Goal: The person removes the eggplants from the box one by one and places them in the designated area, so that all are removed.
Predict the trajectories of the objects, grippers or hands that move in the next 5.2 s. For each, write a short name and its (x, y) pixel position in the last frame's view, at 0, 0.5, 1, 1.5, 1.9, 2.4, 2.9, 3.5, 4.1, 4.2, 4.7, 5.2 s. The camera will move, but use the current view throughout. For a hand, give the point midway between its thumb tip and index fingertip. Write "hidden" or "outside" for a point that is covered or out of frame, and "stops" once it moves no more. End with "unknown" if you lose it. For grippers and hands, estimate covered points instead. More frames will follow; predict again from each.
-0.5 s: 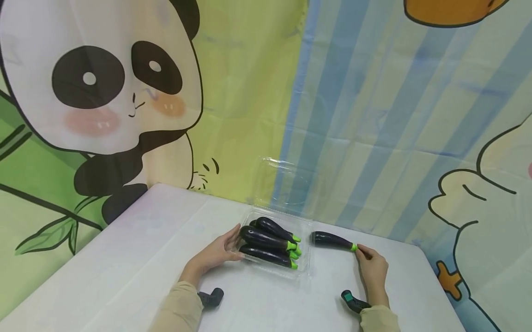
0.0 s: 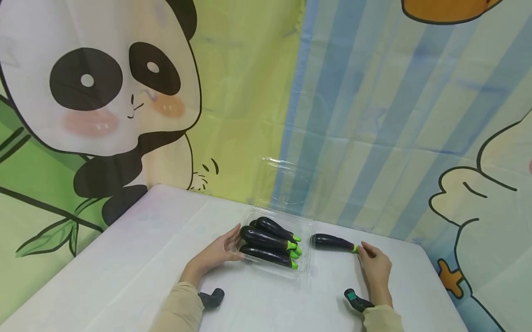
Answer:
right hand: (361, 245) (360, 235) (340, 224) (306, 231) (295, 238) (284, 244) stops

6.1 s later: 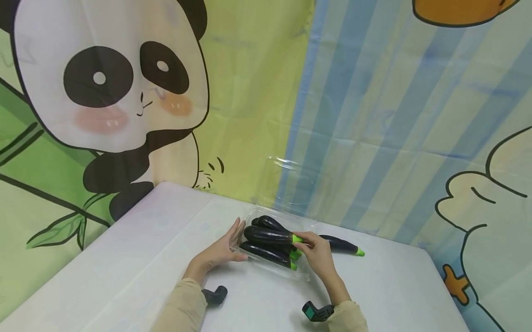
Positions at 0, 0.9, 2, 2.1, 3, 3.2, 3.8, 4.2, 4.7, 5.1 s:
dark purple eggplant with green stem: (269, 235) (280, 233) (333, 233) (339, 235) (339, 259) (338, 258) (338, 256) stops
right hand: (292, 240) (305, 238) (359, 241) (365, 244) (361, 265) stops

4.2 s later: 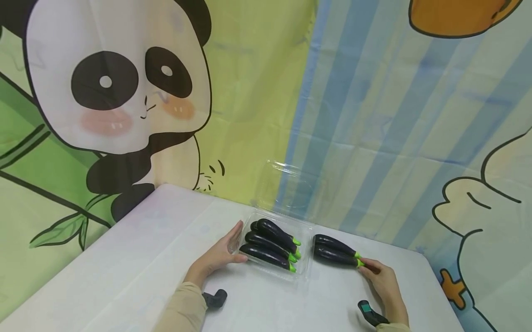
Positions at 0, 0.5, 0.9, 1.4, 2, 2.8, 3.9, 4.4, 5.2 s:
right hand: (359, 265) (359, 264) (359, 266) (359, 267) (364, 259) (334, 239) (296, 241) (285, 243) (281, 243)

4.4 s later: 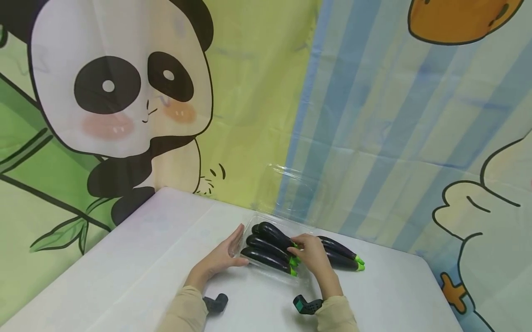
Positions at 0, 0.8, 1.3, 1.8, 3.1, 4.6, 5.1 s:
dark purple eggplant with green stem: (277, 235) (272, 234) (271, 233) (269, 232) (274, 231) (312, 223) (344, 234)
right hand: (287, 246) (282, 246) (283, 249) (284, 247) (296, 238) (340, 231) (374, 244)

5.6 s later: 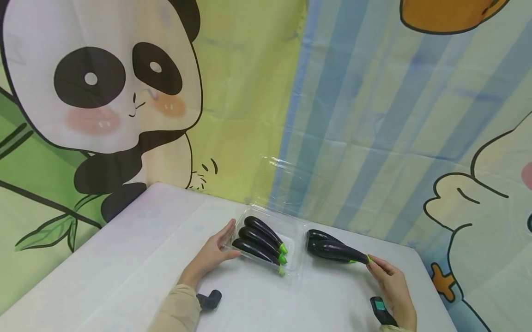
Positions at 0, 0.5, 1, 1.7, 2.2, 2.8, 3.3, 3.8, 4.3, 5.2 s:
dark purple eggplant with green stem: (339, 252) (330, 265) (329, 264) (329, 259) (328, 253) stops
right hand: (368, 259) (357, 268) (356, 268) (356, 266) (355, 262) (355, 260) (354, 259) (356, 252) (329, 235) (283, 228)

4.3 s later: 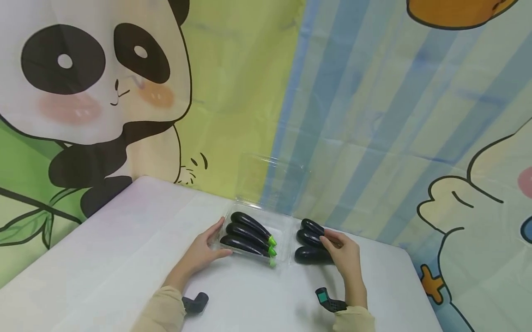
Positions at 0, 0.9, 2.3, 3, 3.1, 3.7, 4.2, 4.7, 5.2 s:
dark purple eggplant with green stem: (251, 224) (251, 224) (250, 222) (250, 222) (250, 221) (251, 220) (253, 221) (256, 220) (277, 212)
right hand: (321, 236) (274, 228) (268, 240) (269, 237) (269, 236) (268, 232) (271, 230) (276, 228) (301, 222)

